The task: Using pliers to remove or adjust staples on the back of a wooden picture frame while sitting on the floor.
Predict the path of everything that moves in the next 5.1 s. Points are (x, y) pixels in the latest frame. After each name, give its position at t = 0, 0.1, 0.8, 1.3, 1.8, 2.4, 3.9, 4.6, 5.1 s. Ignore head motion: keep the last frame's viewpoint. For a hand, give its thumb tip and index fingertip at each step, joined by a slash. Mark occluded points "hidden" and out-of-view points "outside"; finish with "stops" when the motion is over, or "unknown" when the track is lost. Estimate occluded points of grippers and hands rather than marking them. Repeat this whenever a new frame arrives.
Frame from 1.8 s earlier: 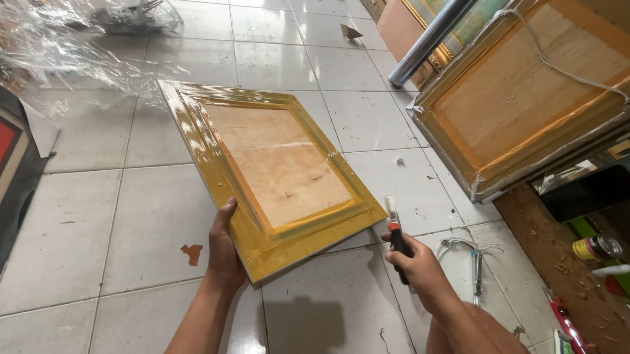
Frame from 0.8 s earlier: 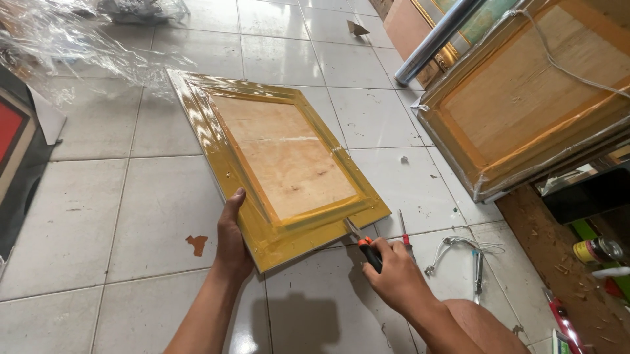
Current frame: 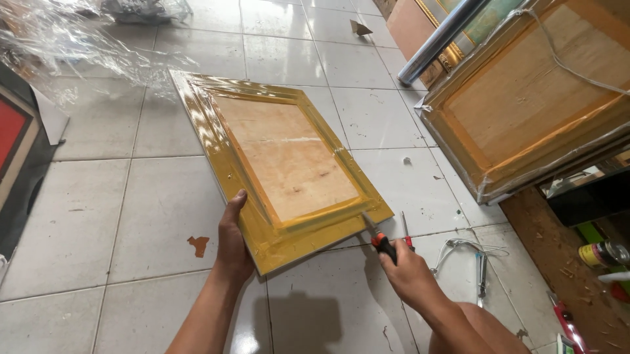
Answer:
pliers with black and orange handles: (379, 239) (381, 239) (370, 242) (366, 244) (367, 248) (378, 240) (371, 249) stops
right hand: (384, 254)/(385, 259) (386, 262)/(387, 263) (377, 270)/(377, 263) (369, 260)/(375, 264) (376, 253)/(367, 261) (384, 266)/(381, 267) (378, 263)/(380, 265) (376, 270)/(384, 274) (384, 277)/(382, 255)

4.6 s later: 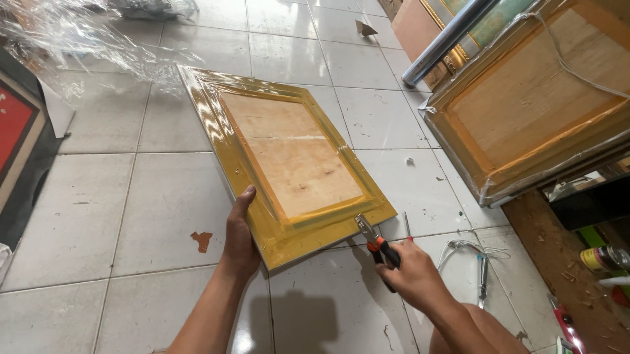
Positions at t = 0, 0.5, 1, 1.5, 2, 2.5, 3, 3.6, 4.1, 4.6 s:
pliers with black and orange handles: (376, 244) (372, 244) (368, 246) (366, 237) (375, 240) (354, 259) (349, 258) (356, 257) (347, 256) (350, 258)
left hand: (250, 193)/(258, 186) (251, 192)/(260, 187) (251, 195)/(257, 185) (251, 195)/(260, 188) (255, 194)/(260, 186) (261, 194)/(269, 190) (258, 195)/(267, 189) (266, 197)/(270, 193) (274, 197)/(277, 200) (277, 198)/(278, 199)
right hand: (378, 268)/(385, 272) (386, 275)/(384, 253) (366, 263)/(377, 268) (374, 239)/(353, 252) (366, 267)/(382, 269) (368, 289)/(360, 260) (348, 282)/(360, 292) (361, 271)/(356, 267) (361, 293)/(348, 263) (361, 284)/(358, 261)

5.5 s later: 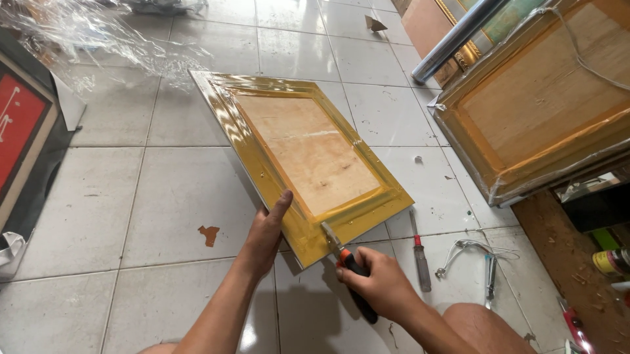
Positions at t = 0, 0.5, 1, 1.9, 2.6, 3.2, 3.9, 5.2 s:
pliers with black and orange handles: (344, 255) (373, 237) (367, 238) (363, 241) (372, 232) (370, 239) (375, 221) (370, 227)
left hand: (290, 197)/(286, 196) (282, 198)/(279, 190) (295, 210)/(292, 177) (298, 212)/(295, 182) (298, 212)/(295, 183) (299, 210)/(294, 181) (302, 211)/(287, 178) (302, 212)/(288, 180)
right hand: (340, 274)/(355, 282) (370, 259)/(371, 253) (375, 258)/(375, 254) (376, 262)/(389, 259) (389, 264)/(387, 253) (380, 261)/(385, 260) (385, 220)/(387, 220) (364, 249)/(378, 254)

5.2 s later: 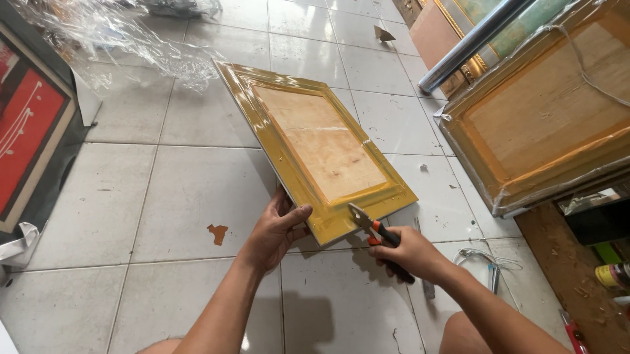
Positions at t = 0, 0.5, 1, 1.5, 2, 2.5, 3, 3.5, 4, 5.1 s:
wooden picture frame with yellow taped back: (319, 144) (285, 135) (286, 132) (283, 131) (285, 139) (270, 151) (268, 162) (271, 145) (272, 143) (271, 148)
pliers with black and orange handles: (375, 229) (409, 230) (411, 226) (410, 226) (409, 224) (408, 226) (416, 227) (389, 244) (387, 242) (402, 246)
left hand: (310, 210)/(297, 179) (291, 201)/(285, 176) (293, 199)/(287, 176) (294, 200)/(274, 173) (281, 190)/(296, 192) (310, 211)/(319, 213) (310, 210)/(318, 213) (321, 220)/(322, 222) stops
right hand: (369, 251)/(382, 257) (403, 240)/(393, 241) (404, 237)/(395, 239) (400, 249)/(401, 244) (392, 243)/(401, 244) (405, 241)/(395, 236) (415, 249)/(420, 235) (393, 259)/(399, 252) (386, 256)/(400, 264) (410, 269)/(409, 269)

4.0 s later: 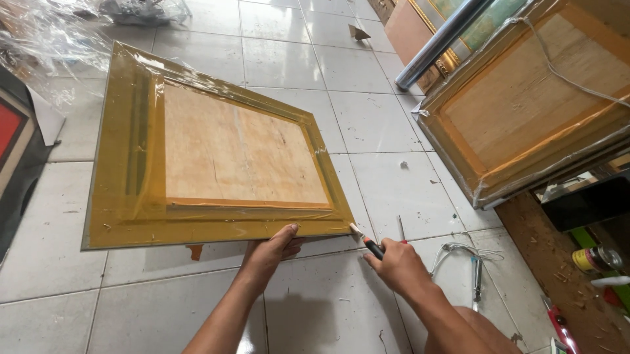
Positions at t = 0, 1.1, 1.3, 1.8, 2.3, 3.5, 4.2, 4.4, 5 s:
pliers with black and orange handles: (367, 241) (383, 244) (386, 237) (388, 230) (375, 240) (371, 245) (368, 245) (365, 246) (362, 236)
right hand: (367, 255)/(381, 263) (392, 267)/(391, 267) (390, 260)/(385, 256) (390, 255)/(381, 249) (388, 259)/(381, 242) (370, 258)/(380, 261) (371, 252)/(375, 245) (371, 257)/(374, 266) (360, 246)/(356, 250)

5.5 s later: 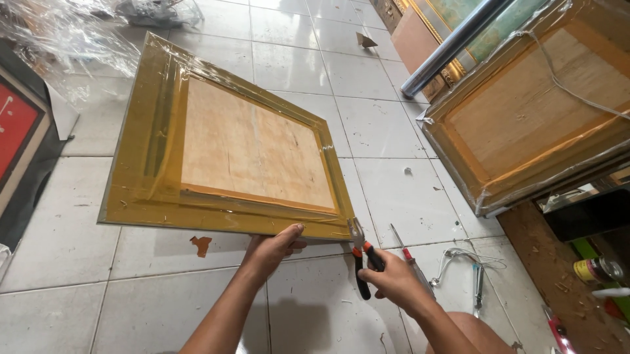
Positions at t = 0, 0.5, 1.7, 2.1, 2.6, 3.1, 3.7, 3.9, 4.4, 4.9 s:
wooden picture frame with yellow taped back: (255, 148) (255, 152) (248, 156) (249, 158) (249, 158) (251, 168) (250, 168) (262, 164) (282, 154) (286, 161)
pliers with black and orange handles: (361, 248) (348, 260) (409, 232) (404, 229) (424, 222) (390, 235) (398, 233) (399, 231) (356, 235) (354, 239)
left hand: (300, 228)/(296, 229) (301, 230)/(301, 232) (292, 224)/(296, 229) (292, 225)/(296, 229) (292, 222)/(296, 229) (297, 222)/(304, 232) (202, 217)/(218, 223) (254, 209)/(276, 216) (297, 224)/(300, 223) (311, 233)/(313, 236)
right hand: (359, 274)/(367, 270) (355, 287)/(358, 265) (401, 247)/(401, 245) (393, 241)/(393, 246) (410, 229)/(408, 231) (381, 230)/(371, 241) (381, 251)/(380, 249) (393, 249)/(386, 242) (356, 253)/(365, 248) (357, 262)/(365, 248)

